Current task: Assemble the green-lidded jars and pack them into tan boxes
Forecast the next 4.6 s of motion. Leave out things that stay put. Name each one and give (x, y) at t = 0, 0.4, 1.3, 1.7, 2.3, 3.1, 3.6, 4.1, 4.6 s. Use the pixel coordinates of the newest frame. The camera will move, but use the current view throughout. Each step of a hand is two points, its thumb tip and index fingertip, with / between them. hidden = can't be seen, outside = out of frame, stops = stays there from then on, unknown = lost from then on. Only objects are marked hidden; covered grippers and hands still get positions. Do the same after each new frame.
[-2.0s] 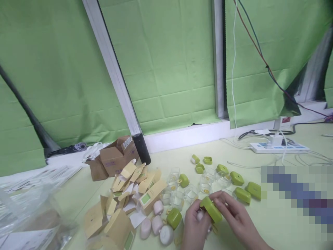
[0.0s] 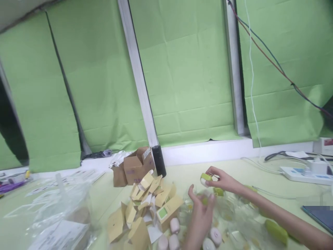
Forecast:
green jar lid: (207, 178) (207, 215) (229, 236) (236, 236) (232, 232) (238, 193) (237, 199) stops
green jar lid: (203, 199) (203, 199) (203, 199) (203, 199) (203, 199) (203, 199) (204, 195) (204, 195) (219, 221)
white rounded insert: (204, 183) (214, 225) (232, 249) (234, 246) (221, 237) hidden hidden hidden (200, 191)
small red-handled screwdriver: (241, 201) (231, 226) (256, 232) (250, 225) (259, 234) (251, 204) (247, 191) (240, 198) (235, 224)
left hand: (211, 193)/(197, 187) (212, 208)/(211, 208) outside/(211, 203) outside/(224, 218) (233, 235)/(235, 239) (211, 187)/(209, 185) (209, 201)/(203, 191) (208, 202)/(206, 195) (217, 212)/(219, 212)
right hand: (207, 183)/(206, 179) (232, 219)/(241, 239) (235, 232)/(231, 222) (233, 219)/(236, 230) (237, 225)/(245, 240) (236, 196)/(235, 191) (240, 191)/(238, 194) (239, 198)/(236, 204) (236, 224)/(231, 228)

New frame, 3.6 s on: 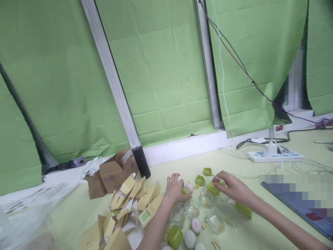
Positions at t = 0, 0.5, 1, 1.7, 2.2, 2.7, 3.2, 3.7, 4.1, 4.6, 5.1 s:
green jar lid: (185, 191) (185, 191) (194, 217) (195, 220) (196, 225) (194, 228) (206, 210) (211, 222) (217, 203) (207, 219) (210, 227)
pale pink rounded insert: hidden hidden (200, 214) (202, 223) (203, 230) (202, 232) (201, 216) (200, 222) (199, 228) (203, 240) (206, 243)
small red-handled screwdriver: (221, 181) (214, 188) (210, 214) (211, 222) (210, 229) (207, 228) (222, 212) (225, 209) (228, 207) (226, 212) (227, 223)
left hand: (190, 196)/(185, 187) (189, 198)/(187, 191) (194, 208)/(197, 206) (206, 230)/(195, 208) (211, 235)/(200, 213) (209, 234)/(199, 218) (209, 218)/(208, 199) (212, 232)/(213, 210) (205, 228)/(207, 212) (209, 216)/(212, 225) (213, 225)/(215, 225)
right hand: (215, 182)/(214, 184) (214, 189)/(212, 194) (211, 215)/(207, 219) (209, 221)/(209, 231) (208, 227)/(211, 239) (206, 222)/(211, 235) (215, 230)/(202, 199) (219, 241)/(201, 214) (215, 219)/(211, 198) (210, 210)/(212, 216) (213, 240)/(204, 212)

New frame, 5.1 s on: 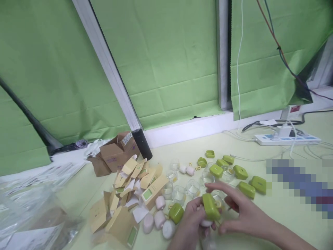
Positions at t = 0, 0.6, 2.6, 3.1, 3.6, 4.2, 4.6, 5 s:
green jar lid: (211, 207) (238, 171) stops
pale pink rounded insert: (207, 222) (188, 170) (186, 181) stops
white rounded insert: hidden (189, 208) (189, 208) (189, 208) (189, 208) (189, 204) (186, 194) (184, 202)
small red-handled screwdriver: (232, 208) (235, 158) (261, 199) stops
left hand: (215, 207)/(216, 205) (191, 173)/(189, 168) (176, 202)/(179, 196) (179, 203)/(180, 198) (186, 209)/(186, 197) (183, 218)/(194, 200) (183, 204)/(182, 192) (185, 210)/(185, 201)
right hand: (215, 220)/(206, 195) (232, 160)/(237, 160) unknown

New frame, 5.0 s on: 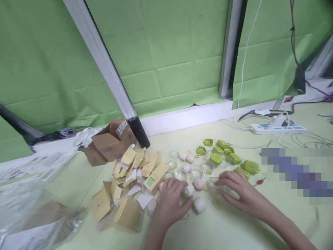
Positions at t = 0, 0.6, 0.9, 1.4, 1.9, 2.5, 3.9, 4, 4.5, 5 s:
green jar lid: (216, 159) (216, 157) (212, 155) (201, 181) (205, 185) (211, 189) (183, 226) (184, 213) (189, 199) (193, 187)
white rounded insert: (199, 205) (199, 205) (199, 205) (199, 205) (199, 205) hidden hidden hidden (202, 189) (200, 194)
yellow loop strap: (216, 205) (230, 193) (238, 185) (205, 176) (205, 184) (204, 194) hidden hidden hidden hidden
left hand: (189, 197)/(189, 189) (219, 165)/(220, 154) (216, 159)/(213, 150) (199, 182)/(204, 184) (201, 186)/(204, 185) (205, 197)/(201, 195) (176, 217)/(181, 202) (173, 205)/(180, 192) unknown
right hand: (220, 195)/(215, 190) (232, 215)/(231, 221) (238, 190)/(235, 186) (206, 184)/(204, 188) (208, 184)/(209, 192) (211, 202)/(205, 181) (206, 220)/(191, 208) (203, 209)/(193, 203) (204, 193)/(202, 183) (204, 200)/(203, 192)

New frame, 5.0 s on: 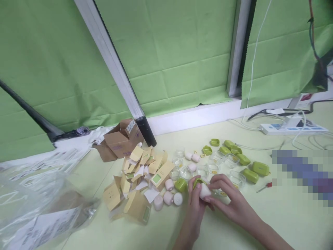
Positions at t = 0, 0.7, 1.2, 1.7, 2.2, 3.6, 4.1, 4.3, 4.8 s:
green jar lid: (198, 185) hidden hidden hidden hidden (204, 199) (209, 196) (211, 194) (218, 196)
white rounded insert: (205, 192) (210, 191) (206, 194) (202, 192) (207, 196) (208, 197) (209, 193) (213, 190) (217, 191)
left hand: (198, 184)/(200, 178) (218, 201)/(207, 179) (210, 196)/(211, 189) (209, 196)/(203, 182) (215, 202)/(211, 191) (222, 209)/(213, 195) (212, 204)/(208, 182) (199, 189)/(208, 182) (209, 194)/(213, 180)
right hand: (209, 197)/(207, 190) (213, 190)/(210, 186) (210, 195)/(216, 197) (211, 196)/(207, 186) (217, 200)/(215, 197) (219, 204)/(221, 203) (218, 198)/(216, 192) (213, 198)/(209, 182) (215, 201)/(209, 183)

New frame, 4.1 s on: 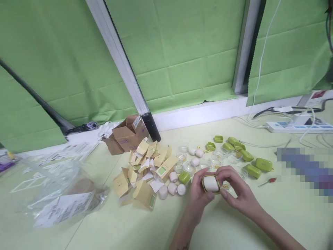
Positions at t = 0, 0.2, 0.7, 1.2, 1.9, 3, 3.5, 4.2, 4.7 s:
green jar lid: (210, 185) (212, 185) (218, 186) (220, 186) (220, 180) (261, 188) (240, 210) (241, 217) (243, 205)
white rounded insert: (210, 183) (215, 181) (218, 182) (219, 181) (224, 184) (265, 184) hidden hidden hidden
clear plastic jar body: hidden hidden hidden hidden hidden (224, 178) (232, 217) (233, 222) hidden
left hand: (213, 192)/(209, 173) (201, 179)/(210, 174) (211, 184)/(215, 172) (214, 184)/(214, 174) (219, 189)/(213, 174) (231, 190)/(230, 183) (241, 231)/(228, 200) (245, 237)/(230, 202) (146, 202)/(126, 197)
right hand: (219, 188)/(217, 182) (214, 188)/(211, 174) (216, 191)/(211, 174) (219, 192)/(215, 173) (224, 191)/(219, 182) (265, 184)/(258, 168) (237, 223)/(225, 200) (241, 228)/(228, 203) unknown

